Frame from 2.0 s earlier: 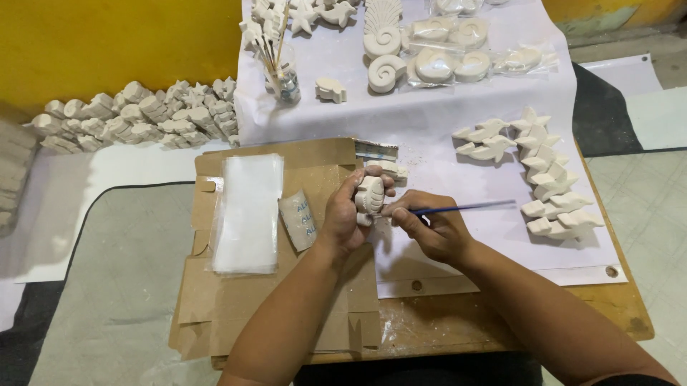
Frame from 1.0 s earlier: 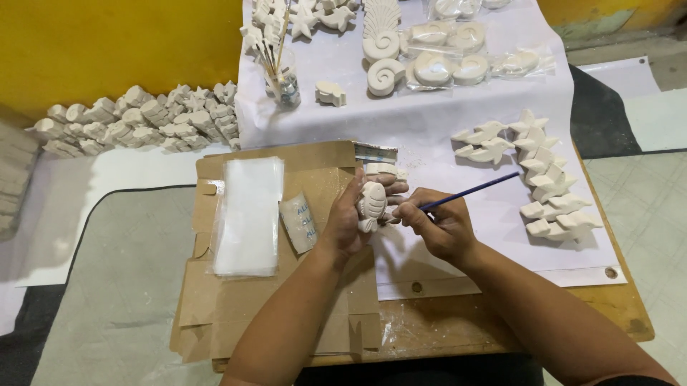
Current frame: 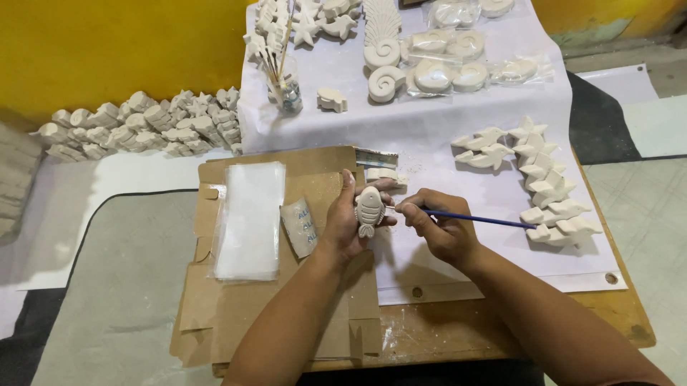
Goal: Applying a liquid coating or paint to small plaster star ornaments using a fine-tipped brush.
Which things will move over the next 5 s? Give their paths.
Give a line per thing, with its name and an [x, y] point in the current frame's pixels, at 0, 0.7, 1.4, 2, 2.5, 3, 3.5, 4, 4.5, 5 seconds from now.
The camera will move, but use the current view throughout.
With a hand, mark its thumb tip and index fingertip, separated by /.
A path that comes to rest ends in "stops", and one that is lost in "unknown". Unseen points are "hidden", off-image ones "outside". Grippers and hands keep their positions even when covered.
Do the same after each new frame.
blue-handled fine paintbrush: [459, 216] [451, 202] [461, 196] [455, 195] [456, 194] [459, 192] [465, 194] [462, 201] [460, 204] [456, 192]
left hand: [340, 170]/[389, 180] [341, 169]/[379, 183] [350, 173]/[384, 192] [350, 172]/[382, 191] [349, 172]/[382, 192] [355, 183]/[386, 199] [359, 188]/[389, 199] [362, 193]/[388, 205] [354, 173]/[382, 185] [356, 171]/[383, 180]
right hand: [405, 202]/[401, 218] [398, 203]/[392, 202] [408, 191]/[400, 198] [401, 198]/[394, 208] [406, 196]/[397, 207] [409, 197]/[402, 207] [411, 192]/[406, 200] [408, 197]/[401, 203] [409, 192]/[400, 192] [404, 194]/[395, 200]

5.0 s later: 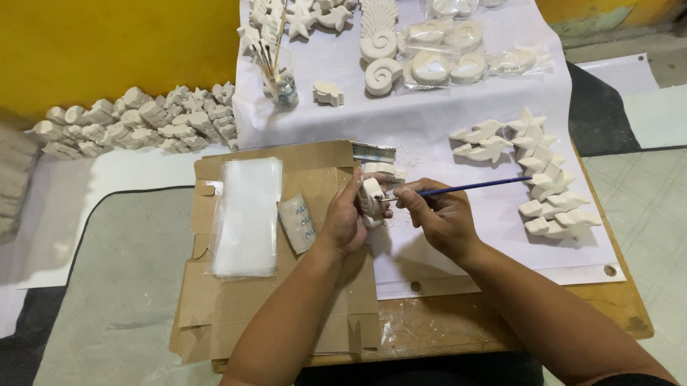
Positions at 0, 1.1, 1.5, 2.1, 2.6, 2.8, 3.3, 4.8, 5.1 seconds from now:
blue-handled fine paintbrush: [455, 189] [450, 200] [455, 191] [448, 204] [452, 202] [454, 198] [446, 206] [453, 209] [443, 203]
white plaster fish ornament: [370, 200] [371, 196] [370, 192] [366, 189] [366, 188] [364, 186] [373, 181] [385, 184] [386, 183]
left hand: [355, 169]/[382, 177] [355, 174]/[376, 169] [351, 173]/[370, 167] [344, 170]/[363, 164] [342, 174]/[359, 164] [347, 175]/[361, 161] [369, 176]/[364, 167] [373, 178]/[372, 174] [370, 179]/[368, 174]
right hand: [404, 192]/[394, 197] [399, 200]/[392, 211] [407, 193]/[400, 202] [395, 204]/[392, 214] [399, 192]/[397, 202] [402, 193]/[398, 203] [396, 194]/[391, 197] [398, 193]/[392, 194] [392, 202]/[390, 205]

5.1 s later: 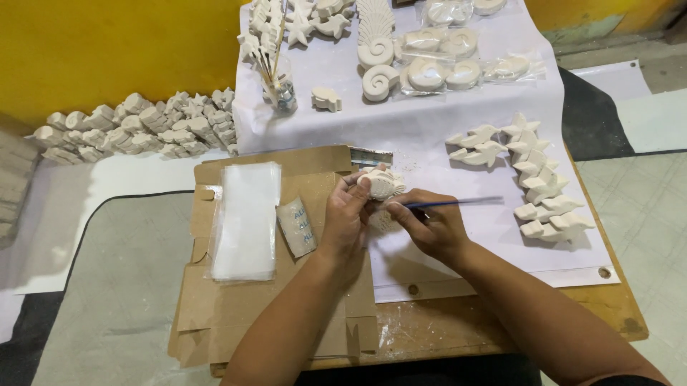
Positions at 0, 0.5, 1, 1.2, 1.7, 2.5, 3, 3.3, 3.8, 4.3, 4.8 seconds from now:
blue-handled fine paintbrush: [438, 204] [389, 213] [389, 231] [389, 231] [389, 231] [389, 231] [389, 231] [389, 231] [384, 226] [419, 194] [454, 170]
white plaster fish ornament: [382, 184] [332, 171] [365, 179] [385, 184] [390, 186] [472, 171] [468, 173] [470, 173] [487, 171] stops
left hand: [366, 181]/[364, 176] [307, 168]/[313, 166] [348, 172]/[348, 162] [385, 186]/[378, 173] [392, 192]/[377, 174] [369, 180]/[358, 168] [360, 182]/[353, 171] [361, 183]/[354, 170] [352, 183]/[349, 170] [364, 184]/[358, 162] [376, 185]/[367, 170]
right hand: [388, 203]/[386, 207] [387, 241]/[405, 251] [390, 205]/[398, 173] [380, 209]/[389, 168] [387, 199]/[392, 168] [487, 181]/[476, 156] [482, 184]/[475, 156] [483, 187]/[475, 152] [387, 222]/[391, 216] [419, 186]/[415, 197] [437, 170]/[435, 173]

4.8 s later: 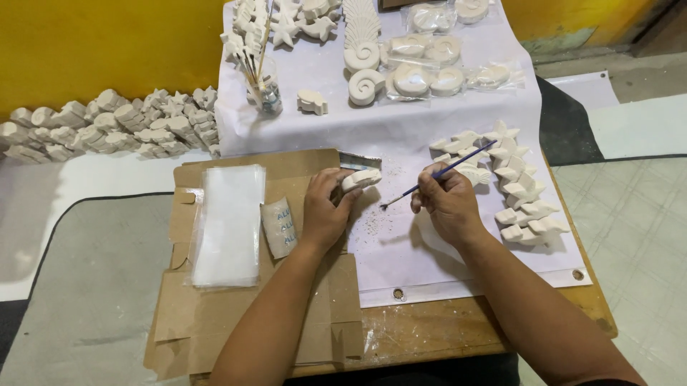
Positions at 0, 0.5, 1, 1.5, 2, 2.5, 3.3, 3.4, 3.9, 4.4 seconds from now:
blue-handled fine paintbrush: [438, 174] [442, 188] [449, 187] [450, 189] [449, 193] [453, 194] [456, 200] [454, 204] [452, 211] [458, 210]
white plaster fish ornament: [361, 180] [365, 193] [374, 199] [375, 199] [376, 199] [375, 198] [375, 197] stops
left hand: [362, 188]/[354, 173] [364, 199]/[362, 174] [373, 203]/[372, 170] [375, 206]/[376, 180] [377, 208]/[376, 180] [376, 207]/[376, 180] [364, 194]/[370, 174] [363, 191]/[371, 173] [359, 188]/[370, 173] [354, 183]/[368, 171]
right hand: [422, 174]/[421, 176] [418, 187]/[412, 186] [427, 184]/[418, 181] [427, 184]/[416, 184] [425, 186]/[413, 185] [425, 188]/[412, 194] [423, 197]/[413, 205] [422, 198]/[411, 200] stops

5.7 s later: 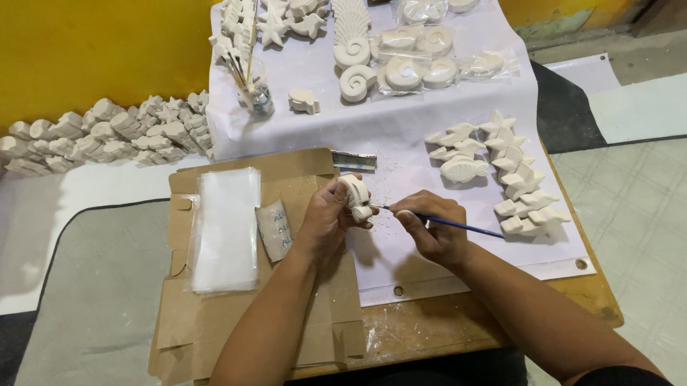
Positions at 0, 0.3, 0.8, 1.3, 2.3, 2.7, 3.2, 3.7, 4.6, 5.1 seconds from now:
blue-handled fine paintbrush: [435, 219] [433, 215] [439, 217] [441, 214] [441, 203] [433, 210] [437, 212] [432, 228] [427, 235] [427, 232]
right hand: [400, 209]/[392, 212] [402, 207]/[394, 210] [406, 208]/[396, 212] [407, 205]/[399, 210] [409, 202]/[402, 218] [400, 204]/[390, 218] [406, 205]/[396, 220] [399, 218]/[389, 221] [392, 226]/[387, 228] [394, 220]/[389, 224]

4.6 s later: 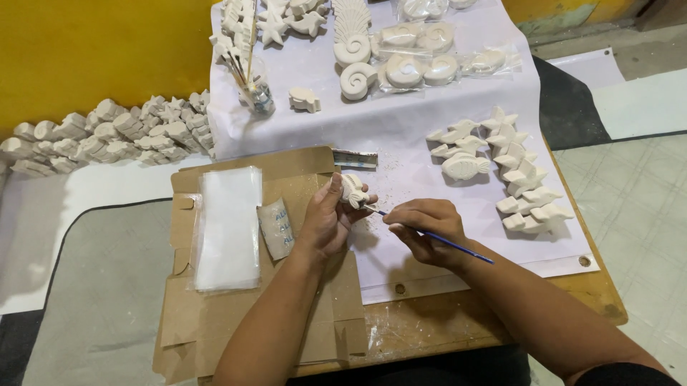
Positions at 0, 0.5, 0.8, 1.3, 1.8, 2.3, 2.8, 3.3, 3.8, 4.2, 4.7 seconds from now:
blue-handled fine paintbrush: [427, 233] [428, 230] [429, 230] [427, 234] [427, 232] [430, 223] [431, 219] [430, 218] [422, 222] [428, 225] [428, 223]
right hand: [393, 224]/[388, 225] [394, 218]/[390, 222] [397, 221]/[392, 224] [392, 226]/[387, 225] [392, 221]/[387, 222] [398, 212]/[390, 217] stops

